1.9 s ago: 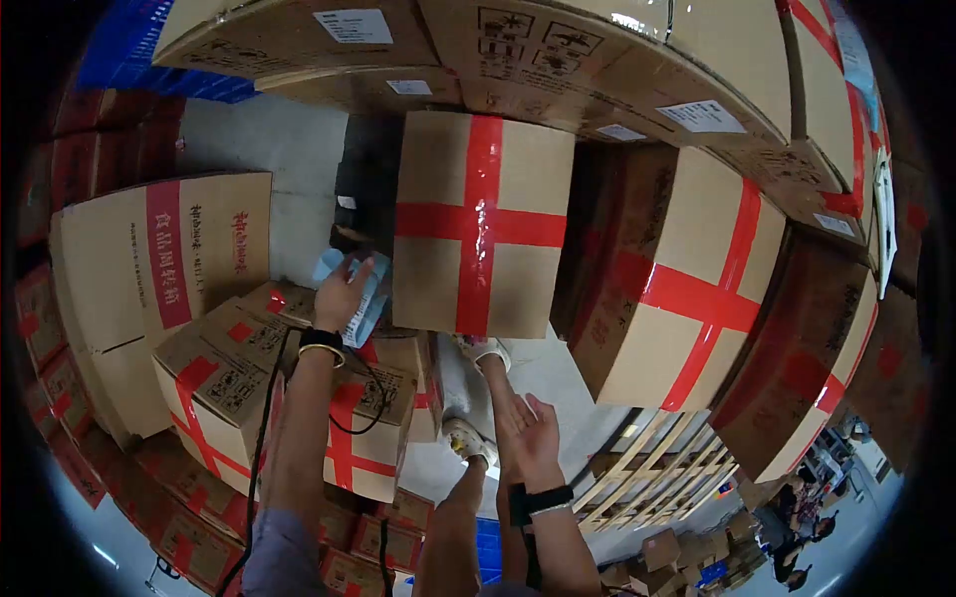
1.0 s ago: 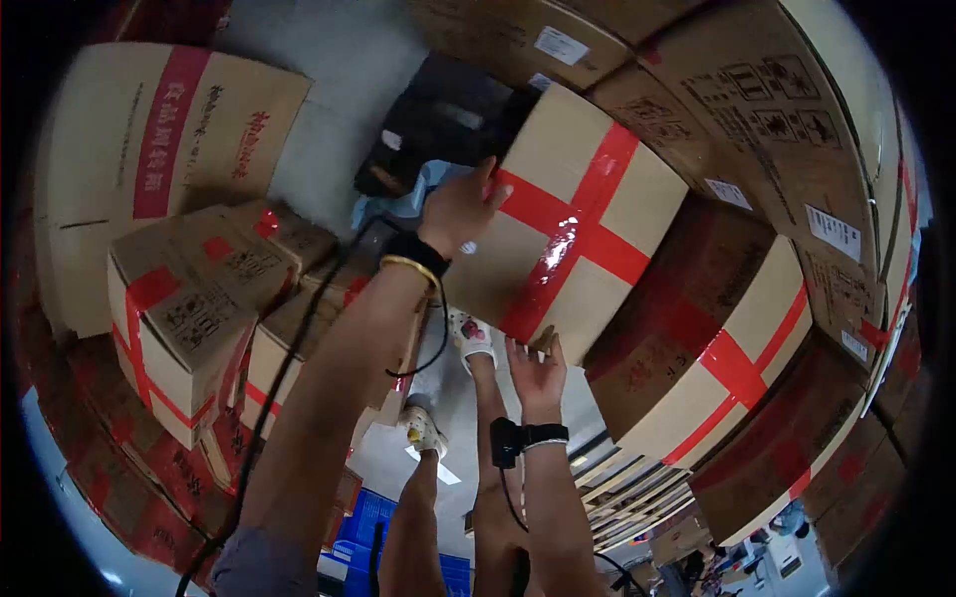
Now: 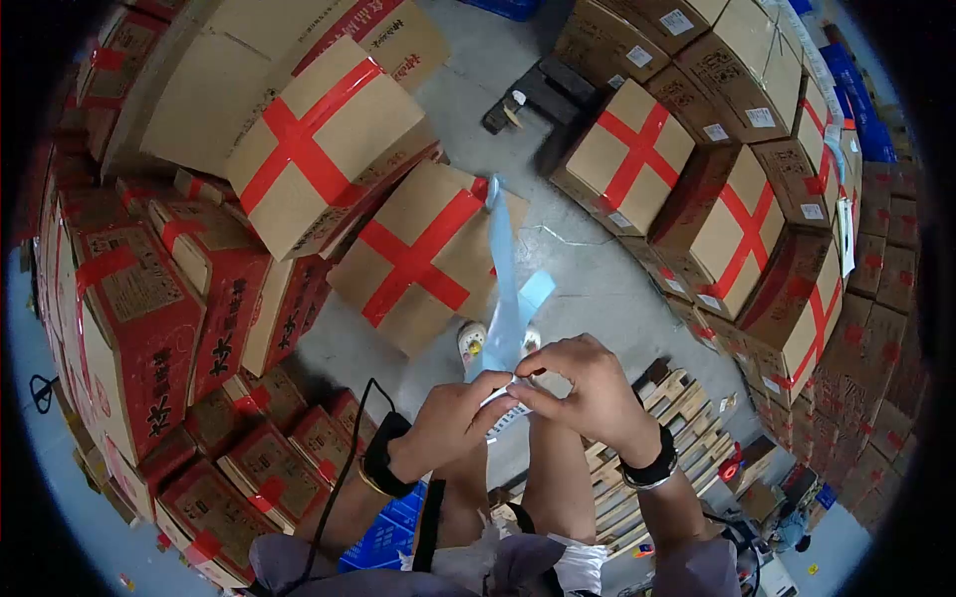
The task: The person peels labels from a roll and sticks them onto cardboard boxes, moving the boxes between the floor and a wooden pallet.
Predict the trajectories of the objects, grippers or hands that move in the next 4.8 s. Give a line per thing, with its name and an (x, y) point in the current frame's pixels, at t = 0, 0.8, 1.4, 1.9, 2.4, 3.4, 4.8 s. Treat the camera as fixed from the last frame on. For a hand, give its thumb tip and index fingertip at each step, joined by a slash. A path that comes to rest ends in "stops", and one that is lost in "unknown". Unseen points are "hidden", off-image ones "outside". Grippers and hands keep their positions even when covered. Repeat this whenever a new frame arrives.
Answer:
cardboard box with red tape cross: (415, 257) (415, 257) (415, 257) (415, 257) (415, 257) (449, 263) (680, 192)
label strip with blue backing: (508, 321) (454, 350) (433, 405) (420, 393) (363, 374) (367, 296) (505, 200)
white printed label: (508, 388) (570, 400) (474, 368) (428, 304) hidden hidden (648, 239)
left hand: (513, 403)/(512, 376) (415, 363)/(403, 337) (413, 441)/(420, 422) (404, 419)/(411, 400) (309, 389)/(305, 373) (370, 309)/(383, 310) (499, 250)/(488, 218)
right hand: (522, 389)/(530, 372) (529, 392)/(526, 399) (478, 383)/(489, 384) (465, 346)/(477, 352) (483, 359)/(494, 352) (515, 192)/(517, 196) (527, 211)/(528, 208)

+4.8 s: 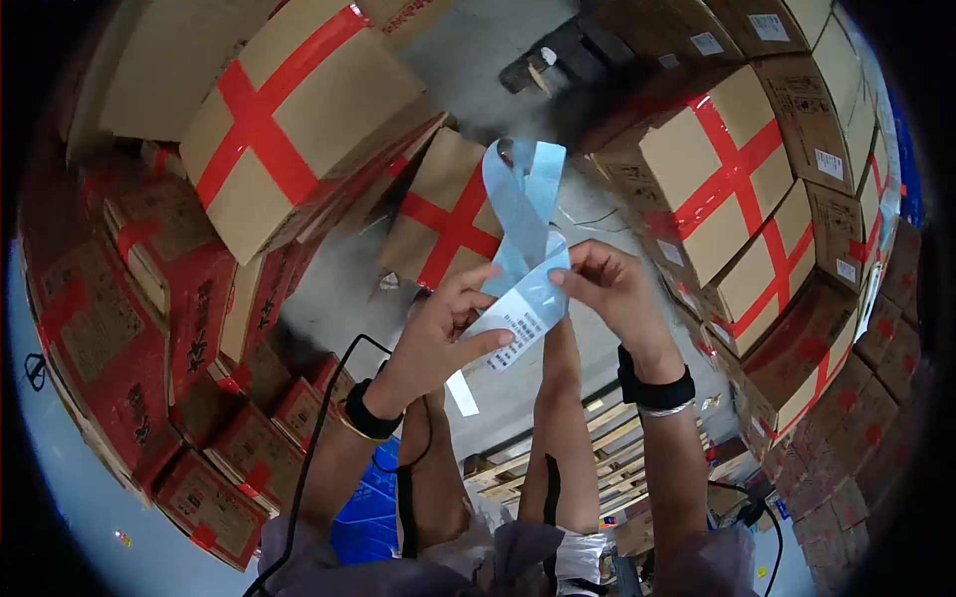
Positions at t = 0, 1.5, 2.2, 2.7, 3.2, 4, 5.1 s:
cardboard box with red tape cross: (448, 221) (448, 221) (462, 225) (466, 234) (663, 351) (735, 139) (735, 139)
label strip with blue backing: (526, 254) (363, 319) (387, 292) (412, 300) (471, 319) (672, 322) (288, 123)
white printed label: (517, 318) (443, 301) hidden hidden hidden hidden hidden
white printed label: hidden hidden hidden hidden hidden (667, 421) (389, 49)
left hand: (508, 333)/(499, 274) (362, 309)/(349, 292) (379, 261)/(393, 276) (368, 288)/(386, 284) (469, 398)/(493, 381) (640, 459)/(641, 393) (226, 153)/(244, 127)
right hand: (555, 276)/(555, 269) (451, 304)/(461, 309) (541, 225)/(548, 226) (546, 212)/(542, 208) (793, 402)/(786, 387) (704, 380)/(707, 353) (441, 37)/(437, 39)

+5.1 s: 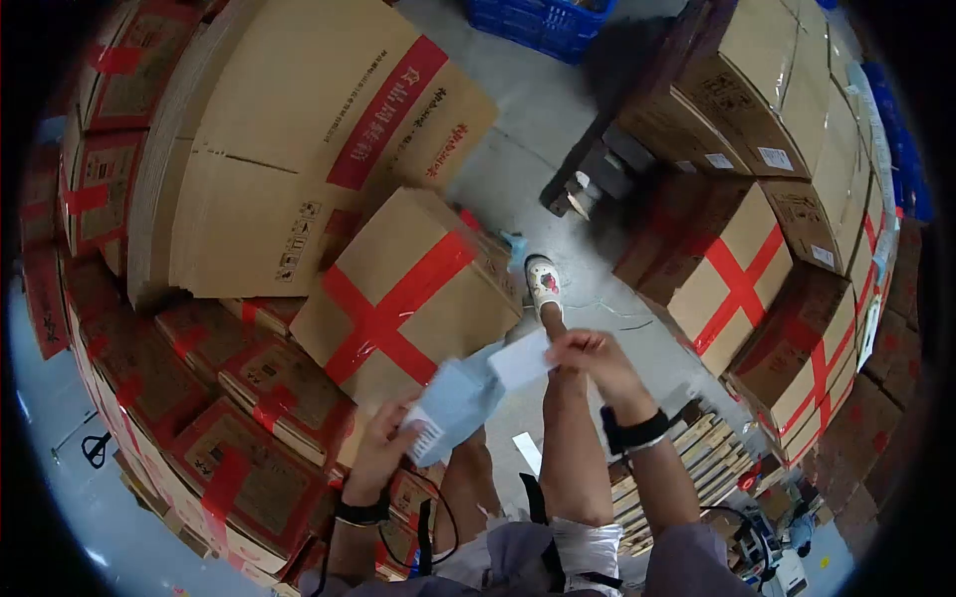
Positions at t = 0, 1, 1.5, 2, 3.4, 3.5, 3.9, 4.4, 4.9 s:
cardboard box with red tape cross: (400, 306) (410, 292) (520, 292) (743, 332) (791, 263) stops
label strip with blue backing: (456, 396) (360, 366) (390, 290) hidden (497, 229) (500, 235) (530, 299) (453, 315) (458, 328)
white printed label: (521, 360) (447, 231) hidden hidden hidden hidden hidden hidden hidden
white printed label: hidden hidden hidden hidden (514, 294) (529, 266) (448, 185) (433, 212) (456, 224)
left hand: (421, 422)/(418, 394) (295, 315)/(308, 315) (366, 209)/(383, 214) unknown
right hand: (553, 353)/(549, 349) (455, 205)/(460, 216) (634, 321)/(615, 319) (711, 415)/(701, 386) (525, 282)/(525, 283) (537, 254)/(538, 258) (448, 192)/(458, 194) (420, 190)/(422, 193) (432, 192)/(442, 196)

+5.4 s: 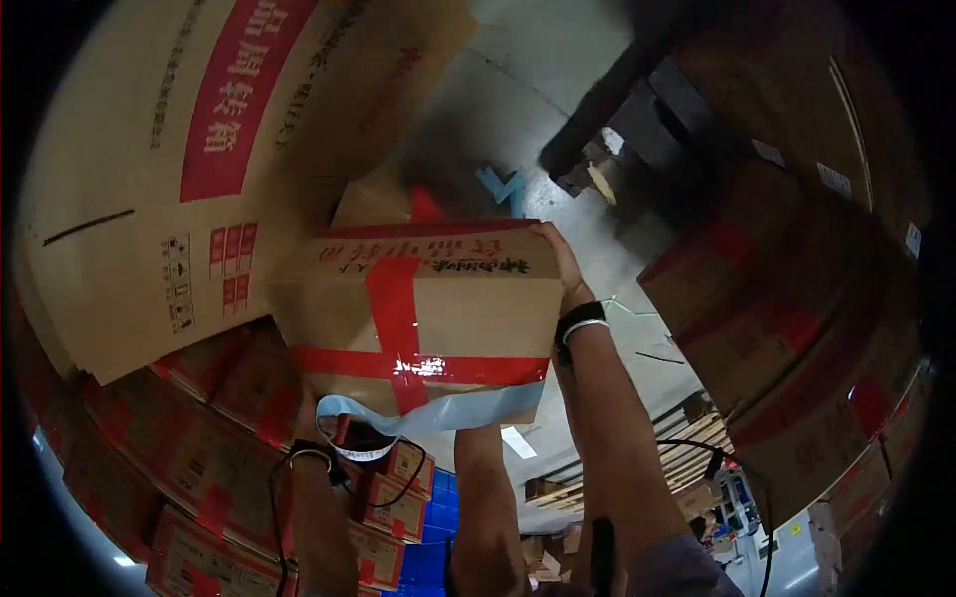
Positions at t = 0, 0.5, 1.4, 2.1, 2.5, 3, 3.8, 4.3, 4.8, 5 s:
cardboard box with red tape cross: (418, 321) (600, 221) (686, 175) (686, 175) (686, 175) (686, 175) (686, 175) (686, 175) hidden hidden
cardboard box with red tape cross: (388, 201) (388, 201) (388, 201) (388, 201) (388, 201) (378, 277) (395, 270) (352, 315) (742, 324) (781, 259)
label strip with blue backing: (426, 413) (479, 305) (560, 308) (425, 350) (452, 314) (401, 304) (421, 306) (342, 447) (875, 462) (745, 445)
white printed label: hidden hidden hidden (432, 423) (425, 156) hidden hidden hidden hidden hidden
left hand: (300, 375)/(318, 380) (519, 15)/(456, 26) (527, 354)/(521, 339) (446, 439)/(438, 416) (412, 405)/(406, 393) (343, 368)/(343, 358) (343, 356)/(344, 346) (265, 457)/(268, 440) unknown
right hand: (534, 227)/(517, 232) (655, 328)/(642, 306) (575, 382)/(572, 339) (434, 436)/(436, 411) (420, 141)/(432, 139) (362, 183)/(370, 187) (381, 164)/(376, 171) (452, 218)/(407, 211) (699, 512)/(695, 492) (645, 494)/(638, 484)

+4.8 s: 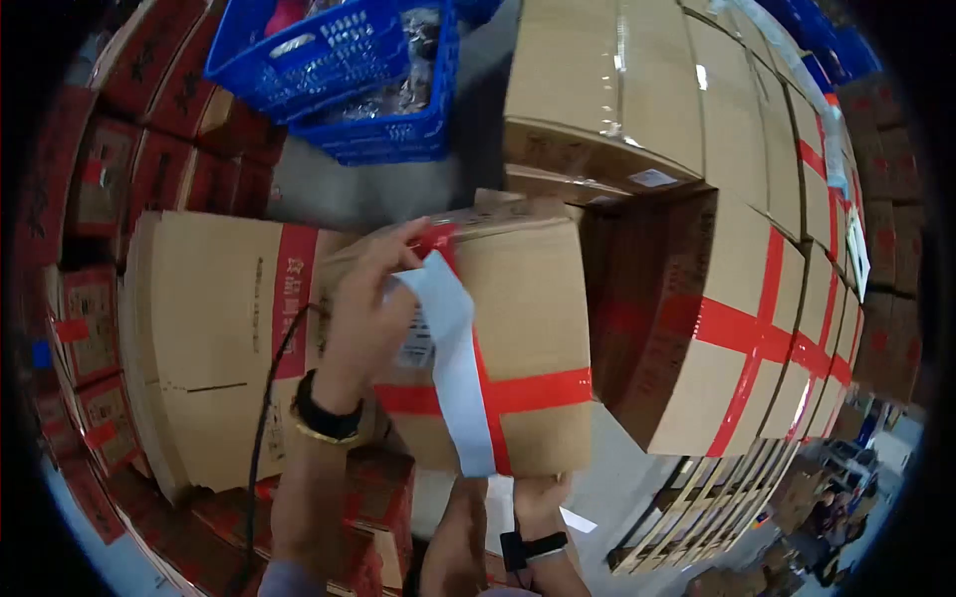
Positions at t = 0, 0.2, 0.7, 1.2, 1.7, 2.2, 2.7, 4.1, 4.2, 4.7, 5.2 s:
cardboard box with red tape cross: (478, 343) (539, 297) (539, 297) (539, 297) (539, 297) (539, 297) (539, 297) (539, 297) (539, 297) hidden hidden
label strip with blue backing: (453, 351) (462, 380) (615, 532) (849, 350) (811, 204) stops
label strip with blue backing: (814, 97) (814, 97) (814, 97) (814, 97) (814, 97) (859, 93) hidden hidden hidden hidden hidden
left hand: (401, 290)/(406, 278) (452, 374)/(463, 357) (782, 498)/(853, 452) (844, 387)/(841, 368) (749, 299)/(742, 282) (757, 338)/(745, 306) outside unknown
right hand: (572, 456)/(554, 442) (556, 467)/(545, 460) outside unknown

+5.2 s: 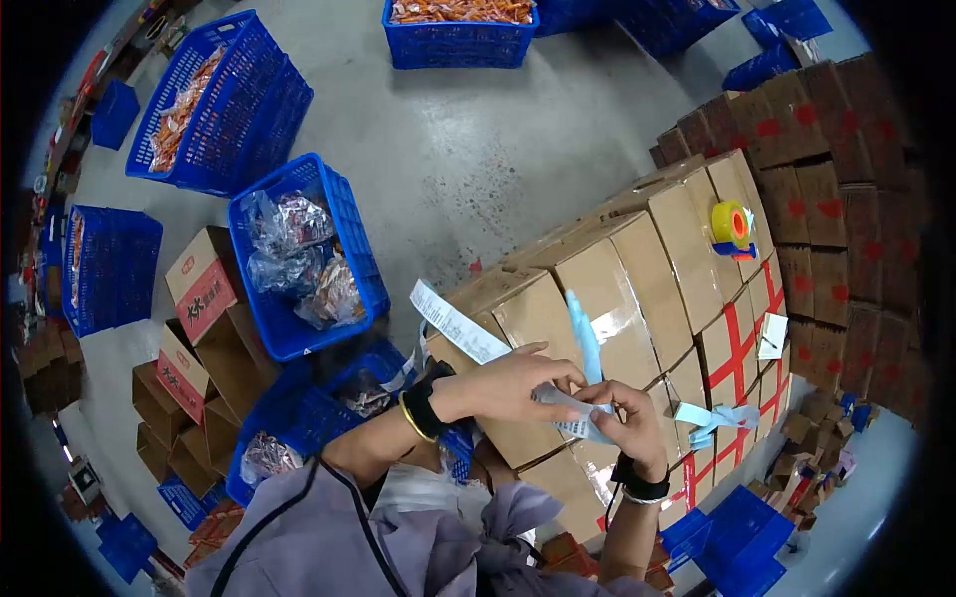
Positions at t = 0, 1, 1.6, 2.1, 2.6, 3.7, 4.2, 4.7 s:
label strip with blue backing: (515, 366) (493, 174) (504, 134) (552, 67) (623, 94) (650, 116) (635, 104) (607, 97)
white printed label: (586, 422) (504, 271) (549, 146) (654, 129) (700, 148) (705, 166) stops
white printed label: hidden hidden hidden hidden hidden (672, 107) (663, 100) (661, 155)
left hand: (570, 412)/(578, 385) (497, 263)/(508, 253) (475, 131)/(479, 140) (561, 46)/(563, 52) (645, 75)/(642, 79) (674, 110)/(669, 108) (659, 97)/(660, 103) (630, 76)/(629, 82)
right hand: (594, 417)/(591, 408) (516, 275)/(525, 261) (579, 142)/(571, 143) (662, 130)/(663, 137) (704, 152)/(702, 153) (681, 113)/(677, 118) (670, 105)/(666, 106) (666, 163)/(661, 160)

